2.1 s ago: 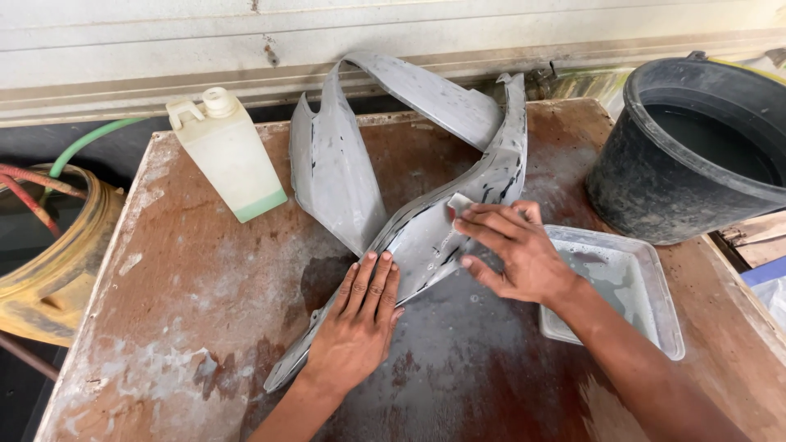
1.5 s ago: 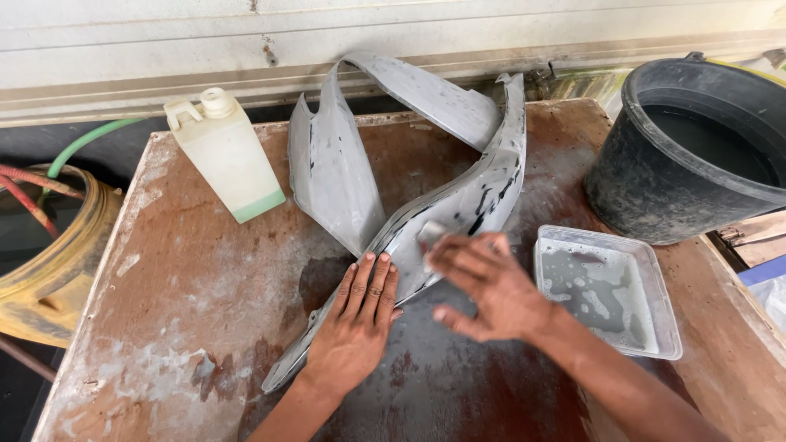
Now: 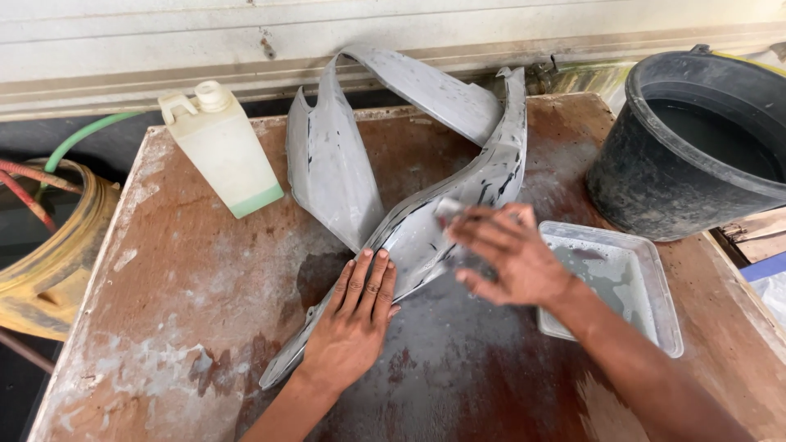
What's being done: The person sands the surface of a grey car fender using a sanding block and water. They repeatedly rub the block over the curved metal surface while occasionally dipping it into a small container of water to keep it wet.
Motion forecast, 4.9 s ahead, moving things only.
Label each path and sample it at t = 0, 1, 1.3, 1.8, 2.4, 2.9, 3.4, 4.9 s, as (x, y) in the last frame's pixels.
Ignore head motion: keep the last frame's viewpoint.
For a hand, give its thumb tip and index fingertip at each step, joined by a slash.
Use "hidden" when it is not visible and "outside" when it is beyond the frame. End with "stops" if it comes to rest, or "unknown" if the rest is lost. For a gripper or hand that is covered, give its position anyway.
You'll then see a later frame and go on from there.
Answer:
small grey sanding block: (450, 210) (439, 220) (456, 205) (452, 211) (413, 254) (417, 245) (432, 226) (450, 201)
right hand: (455, 270)/(444, 227) (438, 292)/(429, 240) (453, 265)/(449, 225) (446, 278)/(443, 235) (418, 327)/(409, 275) (424, 316)/(408, 256) (428, 286)/(416, 232) (443, 255)/(439, 210)

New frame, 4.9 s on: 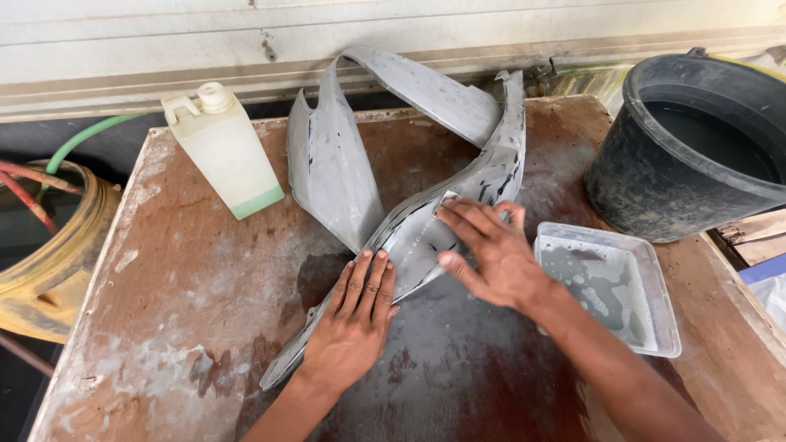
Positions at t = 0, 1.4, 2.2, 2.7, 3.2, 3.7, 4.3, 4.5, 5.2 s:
small grey sanding block: (448, 203) (440, 213) (453, 201) (443, 211) (433, 222) (423, 233) (456, 196) (420, 236) (426, 231)
right hand: (442, 256)/(438, 211) (417, 276)/(424, 220) (457, 237)/(445, 206) (549, 246)/(532, 230) (532, 231)/(519, 212) (429, 290)/(411, 244) (458, 242)/(448, 203) (411, 301)/(403, 247) (427, 286)/(410, 242)

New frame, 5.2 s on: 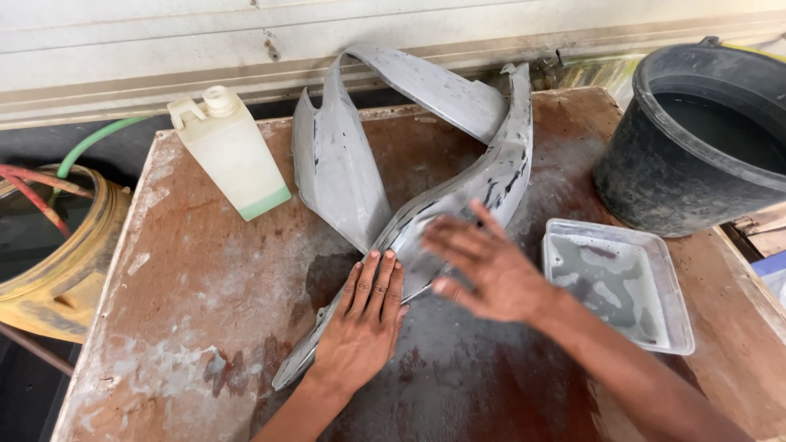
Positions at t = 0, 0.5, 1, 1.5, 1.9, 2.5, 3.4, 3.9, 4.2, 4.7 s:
small grey sanding block: (432, 228) (430, 229) (431, 224) (435, 223) (417, 241) (455, 200) (413, 251) (428, 230) (419, 253) (411, 257)
left hand: (407, 310)/(397, 264) (406, 312)/(394, 264) (405, 311)/(394, 265) (406, 311)/(394, 264) (405, 312)/(393, 266) (407, 312)/(396, 265) (407, 307)/(372, 259) (408, 310)/(385, 262) stops
right hand: (435, 284)/(417, 240) (435, 286)/(421, 239) (437, 282)/(422, 231) (432, 273)/(416, 234) (421, 304)/(408, 254) (453, 248)/(446, 207) (423, 309)/(408, 259) (431, 283)/(417, 242) (416, 316)/(409, 272) (420, 324)/(408, 273)

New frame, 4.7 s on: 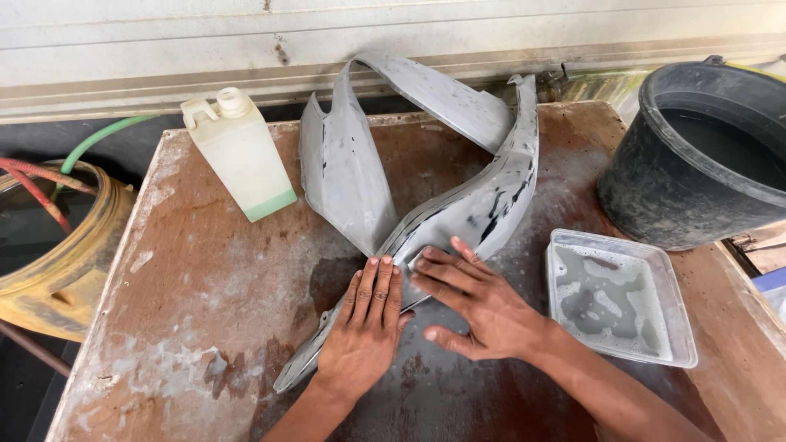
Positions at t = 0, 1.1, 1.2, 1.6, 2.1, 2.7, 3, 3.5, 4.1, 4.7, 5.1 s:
small grey sanding block: (419, 262) (463, 219) (470, 214) (467, 219) (464, 223) (430, 265) (462, 234) (437, 256) (453, 244) (469, 229) (477, 224)
right hand: (426, 329)/(416, 277) (467, 262)/(456, 224) (461, 261)/(462, 217) (472, 253)/(465, 221) (466, 263)/(458, 230) (437, 327)/(424, 281) (461, 278)/(454, 244) (440, 320)/(430, 271) (458, 296)/(442, 253) (467, 282)/(460, 239) (476, 268)/(470, 232)

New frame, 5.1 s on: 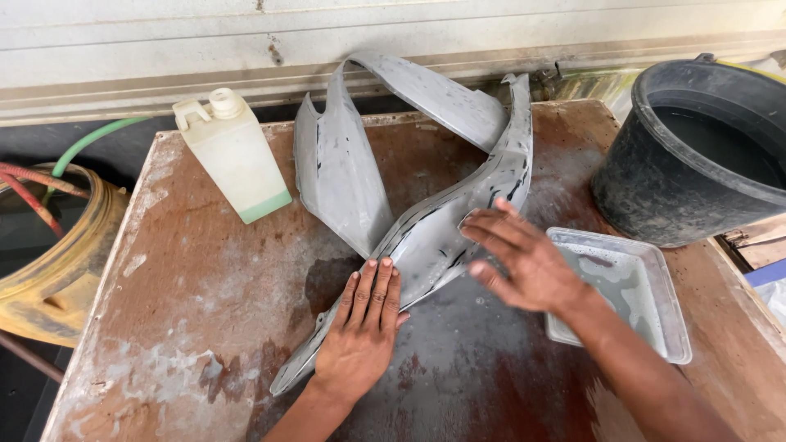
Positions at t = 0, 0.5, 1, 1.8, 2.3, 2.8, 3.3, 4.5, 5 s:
small grey sanding block: (470, 222) (451, 229) (436, 244) (461, 213) (445, 223) (427, 249) (419, 259) (455, 238) (438, 266)
right hand: (470, 267)/(464, 231) (451, 277)/(443, 239) (434, 297)/(424, 256) (456, 258)/(451, 218) (443, 275)/(435, 232) (429, 309)/(418, 260) (423, 321)/(417, 268) (467, 273)/(448, 246) (460, 299)/(434, 275)

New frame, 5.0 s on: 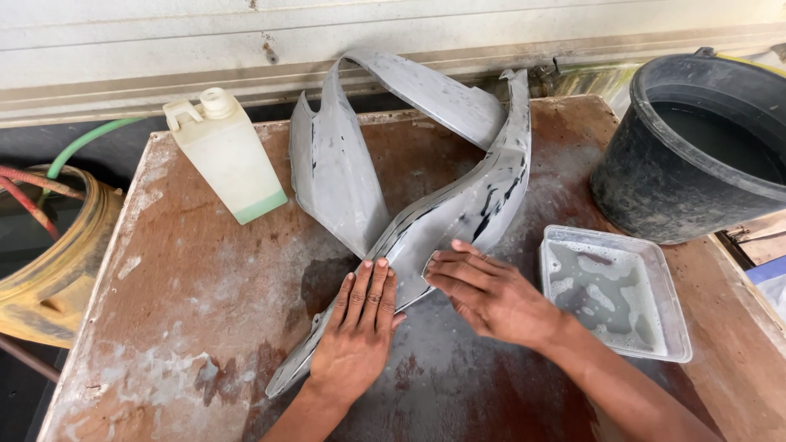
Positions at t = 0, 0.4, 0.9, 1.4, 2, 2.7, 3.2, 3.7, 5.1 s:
small grey sanding block: (434, 266) (431, 266) (457, 232) (467, 226) (440, 260) (470, 229) (446, 254) (441, 257) hidden
right hand: (457, 300)/(429, 275) (455, 290)/(428, 275) (495, 254)/(466, 256) (499, 244)/(463, 231) (472, 286)/(435, 270) (501, 257)/(464, 230) (478, 278)/(457, 239) (471, 282)/(442, 264) (537, 232)/(518, 211)

